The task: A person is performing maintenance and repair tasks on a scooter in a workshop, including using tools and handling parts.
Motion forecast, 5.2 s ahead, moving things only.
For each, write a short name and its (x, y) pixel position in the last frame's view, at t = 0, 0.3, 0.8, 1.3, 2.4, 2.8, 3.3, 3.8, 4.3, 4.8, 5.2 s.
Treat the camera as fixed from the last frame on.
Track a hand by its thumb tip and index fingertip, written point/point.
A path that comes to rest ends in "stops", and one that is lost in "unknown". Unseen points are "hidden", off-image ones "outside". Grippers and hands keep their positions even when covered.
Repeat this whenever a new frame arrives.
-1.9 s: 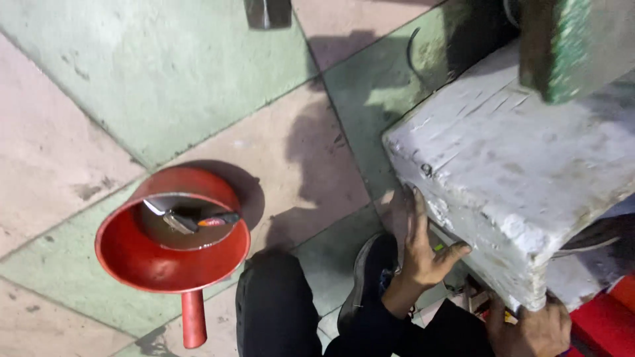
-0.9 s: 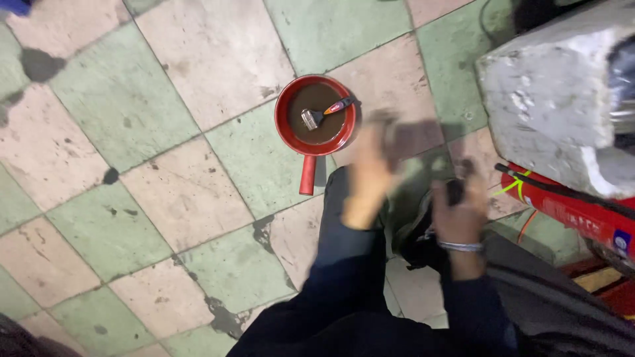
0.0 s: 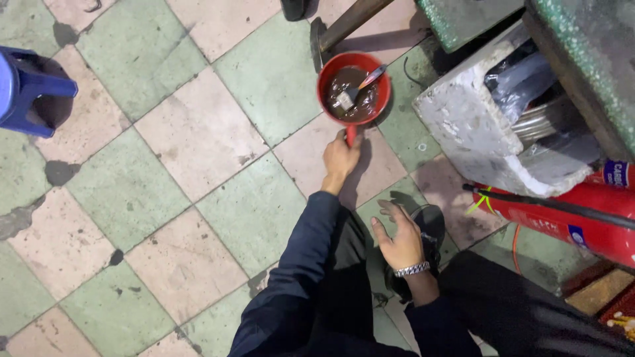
red plastic scoop with brush: (354, 89) (396, 43) (406, 22) stops
wooden-handled sledgehammer: (342, 28) (342, 28) (342, 28) (371, 24) hidden hidden hidden hidden hidden hidden outside
left hand: (360, 137)/(347, 132) (401, 93)/(392, 90) (398, 63)/(393, 62) (310, 52)/(317, 40) unknown
right hand: (373, 219)/(378, 201) (378, 211)/(386, 197) (327, 119)/(349, 115) (388, 11)/(390, 3) unknown

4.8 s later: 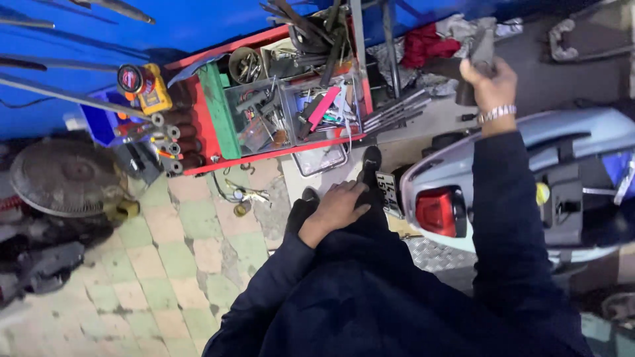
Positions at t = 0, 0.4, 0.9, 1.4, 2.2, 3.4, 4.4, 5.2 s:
wooden-handled sledgehammer: (468, 67) (403, 53) (397, 46) (401, 48) hidden hidden hidden hidden
left hand: (368, 207)/(366, 190) (362, 196)/(355, 185) (367, 187)/(358, 181) (368, 183)/(357, 181) (350, 192)/(342, 178) (168, 268)/(170, 263) (98, 329)/(105, 326) outside
right hand: (462, 62)/(473, 55) (417, 44)/(407, 41) (393, 27)/(390, 30) (403, 12)/(407, 17) (332, 182)/(331, 171) (157, 272)/(162, 276) (101, 324)/(112, 313) outside

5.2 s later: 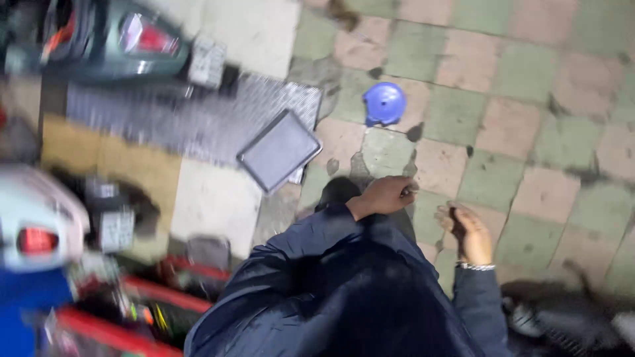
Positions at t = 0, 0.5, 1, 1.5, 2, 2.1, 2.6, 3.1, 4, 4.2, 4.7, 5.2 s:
large steel tray: (280, 151) (280, 151) (280, 151) (280, 151) (276, 149) (262, 154) (194, 194) (201, 198) (191, 226) stops
small steel tray: (206, 253) (206, 253) (206, 253) (206, 253) (206, 253) (206, 253) (206, 253) (216, 247) (216, 211) (216, 211) hidden hidden
medium steel tray: hidden hidden hidden hidden hidden hidden hidden hidden (204, 252) (203, 253) (200, 220) (210, 216)
left hand: (414, 196)/(415, 189) (337, 159)/(334, 154) (304, 139)/(306, 141) (317, 152)/(326, 154) (307, 159)/(311, 160) (299, 166)/(305, 168) (228, 220)/(230, 223) (231, 246)/(236, 244) (225, 248)/(232, 249) (218, 246)/(224, 249) (230, 218)/(232, 217) (236, 213)/(242, 209)
right hand: (454, 209)/(453, 205) (354, 115)/(351, 113) (302, 121)/(299, 123) (309, 135)/(312, 136) (299, 130)/(298, 126) (286, 126)/(279, 121) (227, 161)/(228, 159) (223, 160)/(225, 161) (223, 187)/(226, 184) (224, 189)/(225, 186) (204, 206)/(210, 201) (214, 201)/(216, 196)

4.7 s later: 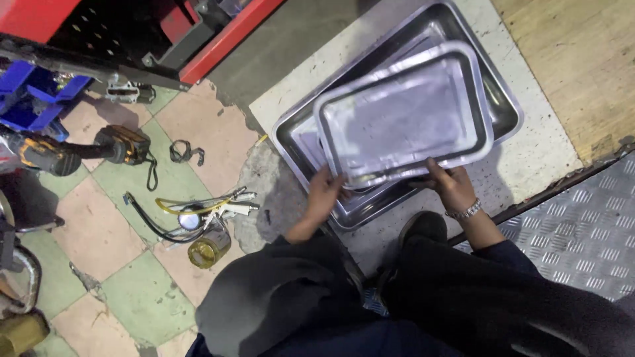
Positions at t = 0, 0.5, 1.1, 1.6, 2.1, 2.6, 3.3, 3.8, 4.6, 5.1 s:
large steel tray: (397, 114) (397, 114) (401, 111) (327, 57) (307, 38) hidden hidden hidden outside outside
medium steel tray: (402, 117) (393, 129) (387, 116) (323, 54) (293, 24) hidden hidden hidden hidden hidden
open jar of grease: (208, 248) (208, 248) (208, 248) (208, 248) (208, 248) (208, 248) (208, 248) (208, 248) (210, 265) (209, 195)
small dark bolt: (267, 214) (267, 214) (267, 214) (267, 214) (267, 214) (267, 214) (260, 228) (254, 238) hidden hidden
left hand: (346, 174)/(345, 172) (350, 181)/(346, 195) (332, 173)/(324, 158) (314, 77)/(300, 55) (287, 119)/(274, 104) (296, 186)/(289, 177) (287, 218)/(279, 213) (263, 226)/(266, 227) (223, 247)/(205, 273) (230, 194)/(202, 206)
right hand: (425, 155)/(421, 174) (415, 162)/(422, 167) (433, 173)/(436, 177) (353, 102)/(355, 101) (317, 28)/(323, 29) (294, 124)/(287, 119) (322, 185)/(317, 177) (325, 192)/(321, 185) (331, 192)/(330, 182) (336, 187)/(336, 176)

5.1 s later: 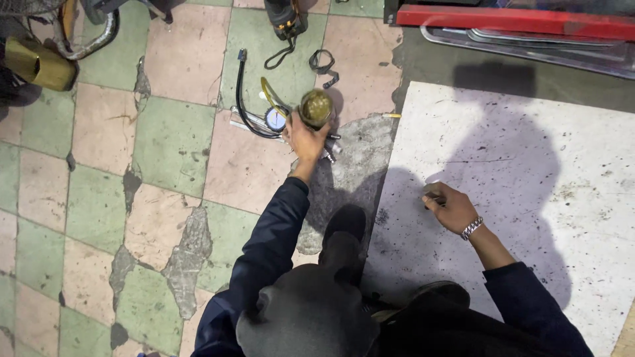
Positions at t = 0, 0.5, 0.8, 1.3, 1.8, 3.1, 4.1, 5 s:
left hand: (333, 122)/(302, 110) (327, 130)/(308, 123) (352, 145)/(328, 145) outside (560, 213)/(576, 197) unknown
right hand: (421, 197)/(424, 190) (425, 202)/(430, 195) (439, 208)/(443, 199) outside (628, 278)/outside unknown

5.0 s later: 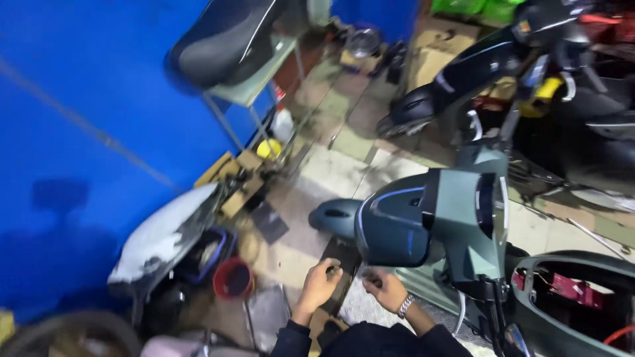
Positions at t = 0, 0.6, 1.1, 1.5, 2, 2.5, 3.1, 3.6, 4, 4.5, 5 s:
small dark bolt: (331, 270) (399, 272) (402, 300) (397, 325) (403, 344) (408, 351) (394, 341) (396, 344) outside outside outside
left hand: (340, 271)/(340, 265) (406, 277)/(409, 270) (410, 307)/(410, 302) (406, 334)/(404, 330) (410, 354)/(413, 347) outside/(416, 356) (400, 350)/(402, 343) (404, 354)/(405, 347) outside outside outside
right hand: (364, 283)/(361, 275) (400, 285)/(401, 275) (410, 307)/(410, 299) (408, 332)/(408, 326) (412, 350)/(412, 344) outside/(415, 350) (401, 350)/(402, 342) (405, 356)/(405, 349) outside outside outside

